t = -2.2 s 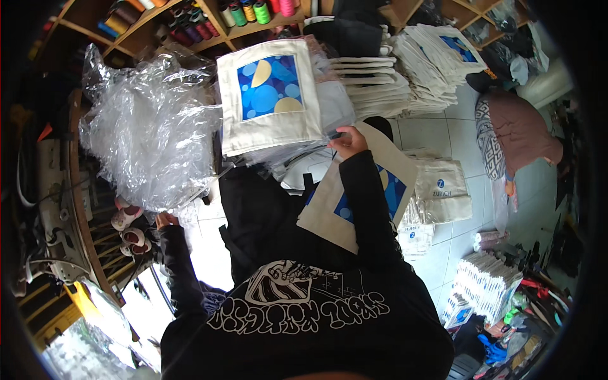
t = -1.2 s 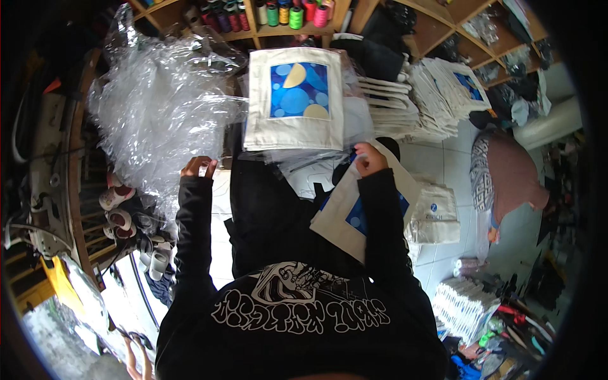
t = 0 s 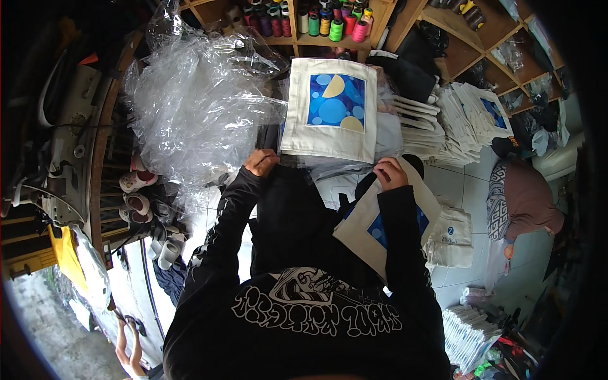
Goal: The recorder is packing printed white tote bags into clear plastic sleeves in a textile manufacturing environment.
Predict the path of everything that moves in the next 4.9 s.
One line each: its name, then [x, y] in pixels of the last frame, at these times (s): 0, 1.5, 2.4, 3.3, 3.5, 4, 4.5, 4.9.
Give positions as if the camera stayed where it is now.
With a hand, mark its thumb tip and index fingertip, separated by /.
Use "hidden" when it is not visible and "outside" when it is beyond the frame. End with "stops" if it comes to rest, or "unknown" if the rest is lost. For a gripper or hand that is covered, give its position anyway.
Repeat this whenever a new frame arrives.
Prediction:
left hand: [274, 160]/[277, 159] [274, 155]/[278, 153] [276, 156]/[273, 152] [274, 156]/[274, 153] [275, 156]/[274, 153] [273, 152]/[272, 150] [271, 145]/[271, 146] [272, 142]/[272, 144]
right hand: [376, 172]/[378, 169] [377, 171]/[378, 168] [376, 170]/[379, 165] [376, 169]/[379, 166] [376, 169]/[379, 166] [377, 167]/[379, 164] [381, 159]/[381, 162] [385, 155]/[384, 158]

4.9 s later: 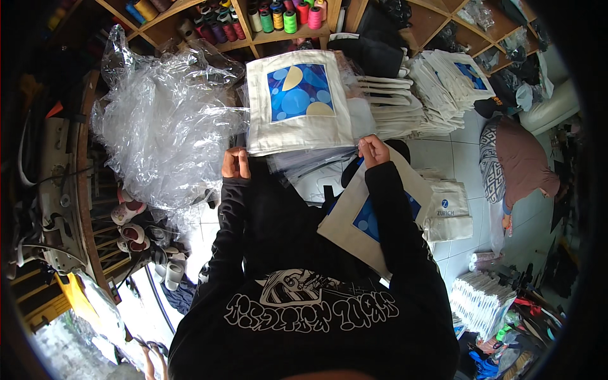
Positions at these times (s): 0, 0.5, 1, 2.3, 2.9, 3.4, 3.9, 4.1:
printed white tote bag in clear sleeve: [298, 102] [295, 100] [295, 101] [293, 101] [328, 59] [321, 107] stops
left hand: [242, 152]/[243, 153] [242, 148]/[244, 152] [245, 149]/[247, 154] [245, 139]/[249, 143] [345, 129]/[349, 112] [341, 164]/[337, 135] [317, 111]/[312, 85] [316, 111]/[311, 86]
right hand: [361, 142]/[360, 145] [351, 139]/[352, 144] [345, 139]/[348, 144] [345, 140]/[347, 139] [345, 117]/[340, 117] [370, 124]/[377, 119] [321, 111]/[336, 88] [320, 111]/[334, 88]

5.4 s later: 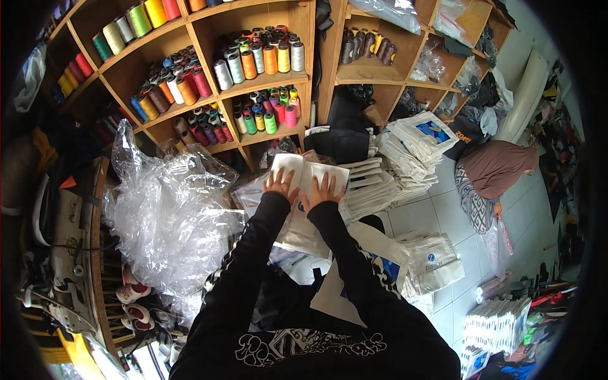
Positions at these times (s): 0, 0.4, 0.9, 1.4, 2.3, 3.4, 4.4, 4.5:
printed white tote bag in clear sleeve: [304, 201] [305, 201] [305, 202] [304, 204] [323, 196] [452, 342] [418, 310] [418, 310]
white tote bag with blue print: [366, 274] [366, 274] [366, 274] [366, 274] [366, 274] [366, 274] [358, 282] [355, 281]
right hand: [303, 196]/[316, 177] [306, 188]/[318, 168] [302, 206]/[313, 183] [296, 230]/[304, 209] [323, 225]/[341, 216] [442, 345]/[444, 350] [374, 301]/[373, 303] [369, 297]/[365, 297]

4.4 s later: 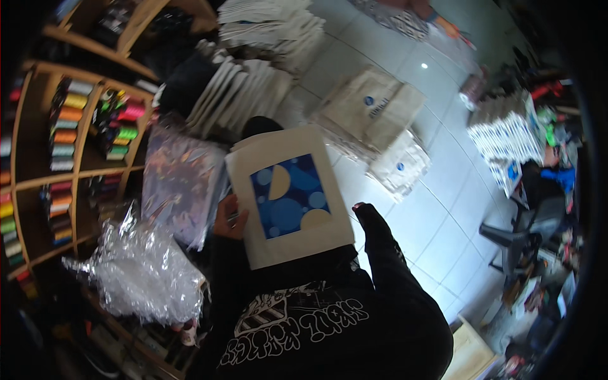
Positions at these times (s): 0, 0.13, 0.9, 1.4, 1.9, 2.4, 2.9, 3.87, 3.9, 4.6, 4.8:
white tote bag with blue print: [290, 197] [289, 196] [284, 196] [278, 200] [255, 219] stops
empty clear plastic sleeve: [182, 180] [182, 180] [182, 180] [179, 181] [178, 182] [173, 180] [169, 186] [170, 185] [168, 183] [157, 189] [149, 201]
left hand: [245, 213]/[232, 197] [248, 214]/[228, 199] [246, 210]/[230, 199] [203, 193]/[194, 187] [194, 188]/[191, 187] [180, 192]/[178, 192] [187, 201]/[181, 198] [149, 205]/[149, 206] [144, 207]/[144, 208] [164, 215]/[158, 211] [168, 224]/[159, 216]
right hand: [341, 188]/[344, 187] [330, 189]/[331, 188] [328, 182]/[339, 161] [317, 198]/[320, 166] [238, 223]/[232, 204] [192, 193]/[192, 189] [193, 196]/[196, 194] [206, 187]/[208, 188] [208, 185]/[210, 186] [184, 199]/[174, 192] [179, 214]/[151, 203]

